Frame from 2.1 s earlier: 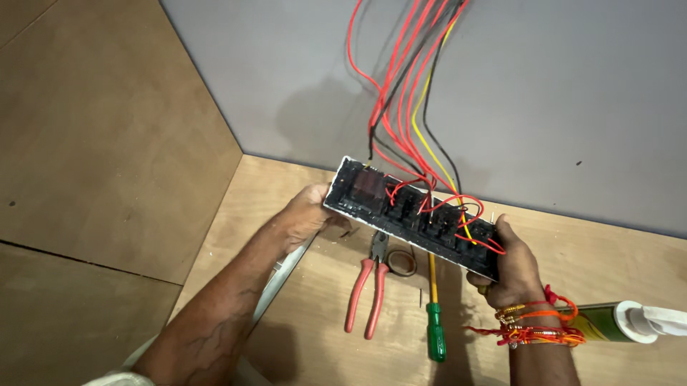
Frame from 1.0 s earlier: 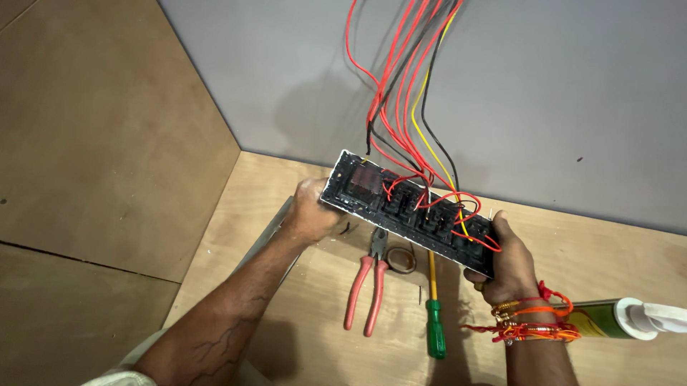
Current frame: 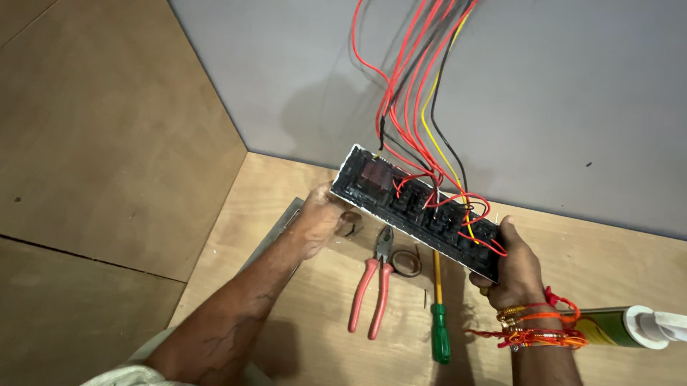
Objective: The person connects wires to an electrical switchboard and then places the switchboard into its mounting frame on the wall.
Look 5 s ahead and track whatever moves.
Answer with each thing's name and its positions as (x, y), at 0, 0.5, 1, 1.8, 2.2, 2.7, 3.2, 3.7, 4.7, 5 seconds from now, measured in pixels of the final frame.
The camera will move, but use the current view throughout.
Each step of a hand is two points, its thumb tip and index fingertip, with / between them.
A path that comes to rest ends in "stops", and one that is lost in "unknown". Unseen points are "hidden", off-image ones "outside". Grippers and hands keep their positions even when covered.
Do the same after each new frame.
black wired switchboard: (416, 212) (415, 215) (414, 216) (414, 221) (411, 229) (415, 232) stops
left hand: (355, 200)/(355, 194) (353, 193)/(368, 196) (344, 196)/(363, 203) (342, 165)/(368, 190) (335, 159)/(366, 176) (337, 166)/(369, 192) (342, 169)/(382, 201) (339, 171)/(377, 197) (338, 172)/(375, 197) (337, 170)/(378, 201)
right hand: (510, 218)/(485, 239) (507, 214)/(484, 236) (518, 209)/(483, 223) (521, 208)/(489, 225) (518, 207)/(493, 224) stops

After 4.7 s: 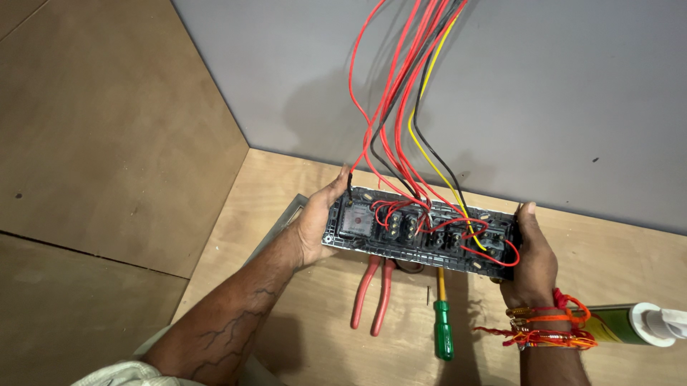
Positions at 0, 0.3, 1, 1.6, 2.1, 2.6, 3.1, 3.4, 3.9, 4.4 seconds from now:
left hand: (342, 169)/(379, 194) (341, 167)/(382, 199) (342, 171)/(370, 172) (345, 169)/(377, 187) (345, 172)/(380, 191) (346, 169)/(383, 186) (346, 166)/(381, 184) (346, 169)/(378, 179) (344, 167)/(373, 177) (336, 161)/(381, 194)

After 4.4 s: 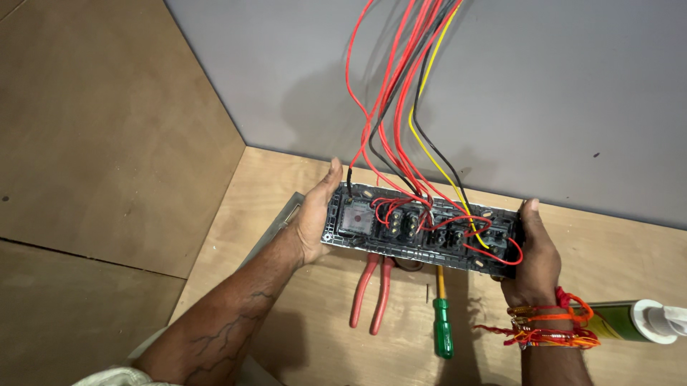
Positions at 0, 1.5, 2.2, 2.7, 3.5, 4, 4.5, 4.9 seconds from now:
black wired switchboard: (422, 229) (420, 223) (421, 212) (425, 206) (448, 174) (440, 172) stops
small yellow tester screwdriver: hidden (493, 277) (504, 253) (509, 242) (521, 237) (518, 239) stops
left hand: (333, 159)/(379, 193) (334, 159)/(370, 179) (330, 164)/(346, 179) (327, 159)/(355, 173) (347, 153)/(364, 188) (344, 148)/(353, 192) stops
right hand: (536, 200)/(507, 215) (529, 202)/(503, 220) (529, 206)/(500, 196) (529, 210)/(507, 190) (546, 197)/(512, 209) (536, 196)/(503, 213) stops

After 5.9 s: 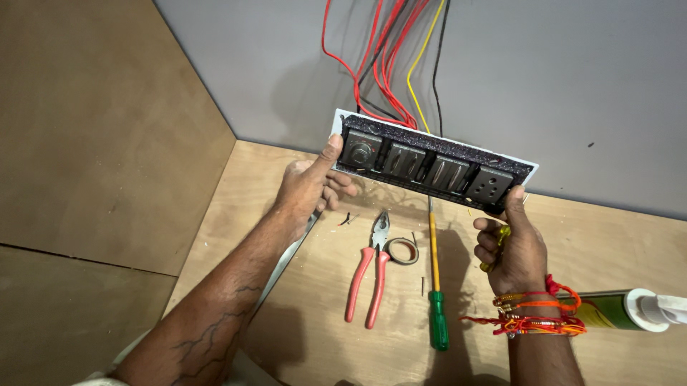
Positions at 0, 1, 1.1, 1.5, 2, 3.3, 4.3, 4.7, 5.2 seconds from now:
black wired switchboard: (429, 163) (430, 169) (429, 170) (435, 173) (434, 176) (429, 176) (398, 177) (389, 186) (388, 189)
small yellow tester screwdriver: (503, 232) (500, 230) (499, 230) (504, 232) (503, 232) (502, 226) (504, 213) (499, 212) (496, 211)
left hand: (335, 141)/(343, 183) (323, 138)/(358, 173) (326, 139)/(362, 171) (354, 155)/(363, 194) (359, 166)/(375, 188) (329, 161)/(383, 186) (284, 147)/(344, 175) (284, 139)/(307, 160) (283, 140)/(311, 147)
right hand: (522, 189)/(491, 207) (546, 190)/(483, 201) (547, 192)/(480, 198) (547, 193)/(491, 205) (547, 195)/(504, 219) (548, 194)/(508, 212) (489, 220)/(490, 175) (486, 225)/(484, 176) (485, 224)/(481, 172)

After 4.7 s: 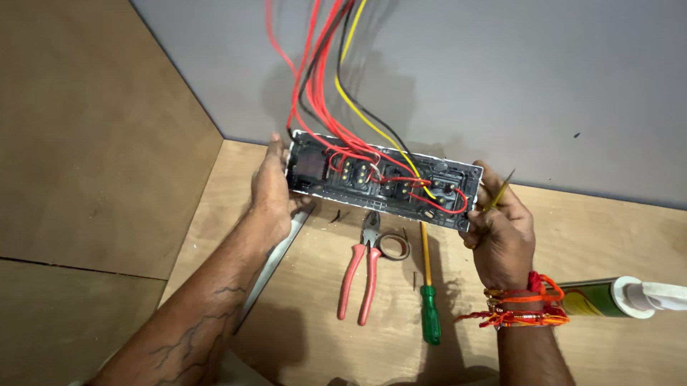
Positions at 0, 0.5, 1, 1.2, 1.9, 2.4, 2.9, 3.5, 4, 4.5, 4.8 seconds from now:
black wired switchboard: (382, 180) (380, 184) (383, 185) (384, 185) (389, 184) (378, 173) (365, 169) (374, 177) (378, 179) stops
small yellow tester screwdriver: (493, 204) (490, 203) (492, 205) (494, 204) (496, 203) (476, 209) (441, 203) (463, 204) stops
left hand: (274, 136)/(300, 157) (273, 137)/(303, 143) (273, 137)/(304, 145) (276, 137)/(306, 144) (284, 133)/(316, 143) (286, 138)/(318, 149) (277, 137)/(307, 151) (286, 141)/(317, 153) (292, 141)/(321, 157) stops
right hand: (480, 217)/(477, 168) (479, 216)/(474, 164) (484, 217)/(476, 164) (483, 218)/(478, 166) (486, 217)/(480, 165) (473, 206)/(476, 172) (438, 208)/(439, 190) (447, 200)/(455, 187) stops

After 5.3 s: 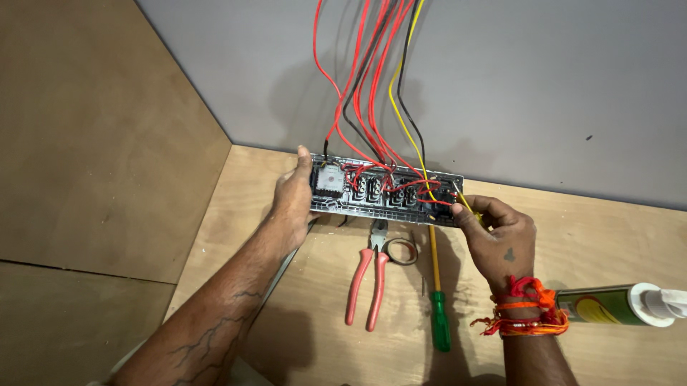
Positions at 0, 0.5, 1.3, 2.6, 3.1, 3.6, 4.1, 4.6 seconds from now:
black wired switchboard: (386, 190) (386, 191) (386, 193) (393, 205) (402, 201) (403, 202) (410, 198) (409, 205)
small yellow tester screwdriver: (471, 210) (471, 211) (469, 210) (487, 196) (499, 172) (499, 180) (518, 183) (521, 191)
left hand: (302, 150)/(330, 168) (302, 149)/(330, 167) (302, 152)/(327, 169) (306, 161)/(329, 178) (308, 168)/(322, 180) (312, 163)/(332, 181) (311, 149)/(341, 164) (309, 146)/(337, 161)
right hand: (457, 205)/(463, 201) (457, 206)/(462, 201) (455, 205)/(458, 206) (489, 195)/(468, 202) (496, 175)/(477, 185) (499, 181)/(477, 193) (518, 187)/(490, 188) (521, 194)/(490, 199)

